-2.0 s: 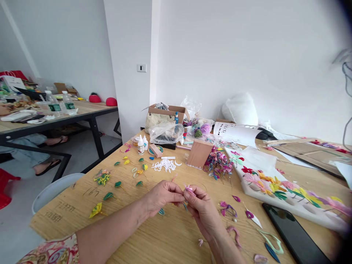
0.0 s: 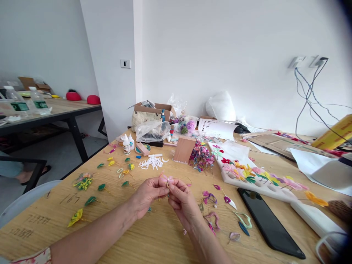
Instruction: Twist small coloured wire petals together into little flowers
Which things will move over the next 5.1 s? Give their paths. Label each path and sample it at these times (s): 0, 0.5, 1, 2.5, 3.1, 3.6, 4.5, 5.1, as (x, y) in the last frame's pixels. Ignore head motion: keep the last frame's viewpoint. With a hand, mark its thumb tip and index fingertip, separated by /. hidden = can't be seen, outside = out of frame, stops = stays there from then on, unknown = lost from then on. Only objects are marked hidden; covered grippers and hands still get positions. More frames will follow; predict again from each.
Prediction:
left hand: (171, 189)/(167, 193) (173, 189)/(171, 192) (172, 194)/(172, 198) (172, 192)/(170, 197) (171, 189)/(167, 192) (174, 190)/(171, 195) (170, 191)/(167, 193) (172, 189)/(167, 193)

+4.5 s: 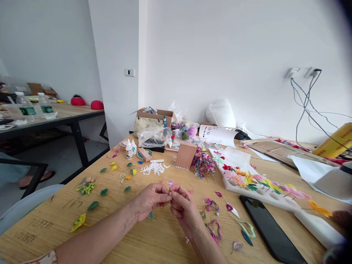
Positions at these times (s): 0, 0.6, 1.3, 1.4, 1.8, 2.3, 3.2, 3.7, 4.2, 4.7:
left hand: (173, 197)/(170, 199) (174, 195)/(169, 199) (174, 200)/(171, 202) (174, 198)/(169, 202) (174, 194)/(169, 198) (175, 200)/(176, 200) (176, 200)/(173, 199) (175, 202)/(173, 206) (173, 197)/(167, 200) (177, 202)/(178, 201)

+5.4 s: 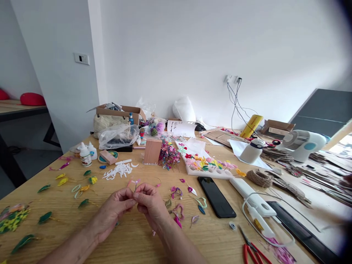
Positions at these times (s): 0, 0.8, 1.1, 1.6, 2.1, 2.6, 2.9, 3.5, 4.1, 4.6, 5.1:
pink wire flower: (136, 182) (137, 182) (129, 185) (127, 185) (130, 184) (127, 184) (131, 183) (132, 182) (133, 184) (132, 183) (136, 180)
left hand: (138, 200)/(133, 204) (135, 190)/(141, 189) (134, 191)/(133, 194) (132, 191)/(127, 194) (133, 190)/(132, 194) (131, 192)/(126, 193) (133, 191)/(132, 194) (133, 192)/(131, 195) (133, 193)/(128, 196) (133, 192)/(129, 197) (135, 193)/(133, 196)
right hand: (133, 195)/(138, 195) (133, 193)/(135, 196) (130, 197)/(130, 199) (127, 196)/(130, 201) (130, 195)/(131, 200) (125, 198)/(128, 204) (129, 197)/(131, 201) (127, 198)/(130, 203) (128, 198)/(128, 203) (129, 197)/(128, 201) (130, 195)/(132, 200)

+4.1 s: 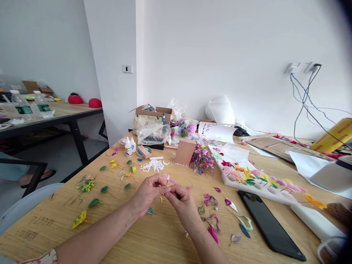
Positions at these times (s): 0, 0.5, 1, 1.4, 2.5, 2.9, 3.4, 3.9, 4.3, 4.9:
pink wire flower: (169, 180) (168, 179) (173, 177) (167, 175) (169, 179) (162, 182) (155, 182) (154, 186) stops
red-handled scissors: hidden hidden outside outside outside outside outside outside (161, 257) (161, 247)
left hand: (170, 188)/(165, 190) (170, 188)/(166, 191) (171, 189)/(169, 191) (171, 187)/(165, 190) (174, 196)/(167, 195) (167, 204)/(162, 198) (160, 199)/(155, 197) (159, 200)/(157, 200) (160, 202)/(157, 202) (161, 203)/(158, 204)
right hand: (165, 191)/(164, 196) (165, 191)/(164, 195) (167, 190)/(167, 194) (166, 190)/(165, 196) (244, 237)/(238, 232) outside unknown

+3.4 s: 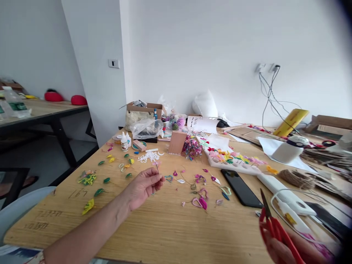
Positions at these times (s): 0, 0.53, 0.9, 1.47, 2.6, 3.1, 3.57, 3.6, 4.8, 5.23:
pink wire flower: (157, 164) (156, 167) (156, 169) (155, 170) (157, 170) (157, 170) (159, 172) (160, 172) (198, 154) (199, 136)
red-handled scissors: (237, 233) (172, 221) (168, 213) (167, 206) (179, 205) (251, 242) (248, 231) (248, 230) hidden hidden
left hand: (162, 176)/(158, 176) (161, 178)/(160, 178) (162, 179)/(160, 179) (163, 180)/(161, 181) (165, 183)/(161, 183) (164, 183)/(162, 182) (166, 183)/(162, 185) (166, 183)/(162, 185) (170, 201)/(168, 206) unknown

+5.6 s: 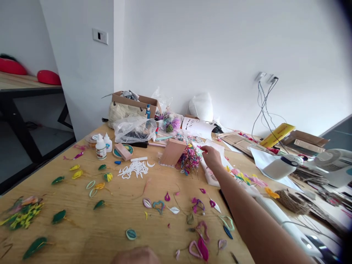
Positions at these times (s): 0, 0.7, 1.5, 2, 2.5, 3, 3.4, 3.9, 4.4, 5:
small pale pink wire petal: (178, 253) (178, 253) (178, 253) (178, 253) (178, 253) (178, 255) (187, 215) (176, 218) (171, 219) (166, 214)
right hand: (205, 154)/(199, 150) outside outside (234, 238)/(224, 236) (215, 238)/(208, 242) (181, 253)/(179, 259) (188, 210)/(188, 210) (175, 222)/(175, 225) (179, 215)/(177, 216) (169, 217)/(170, 228)

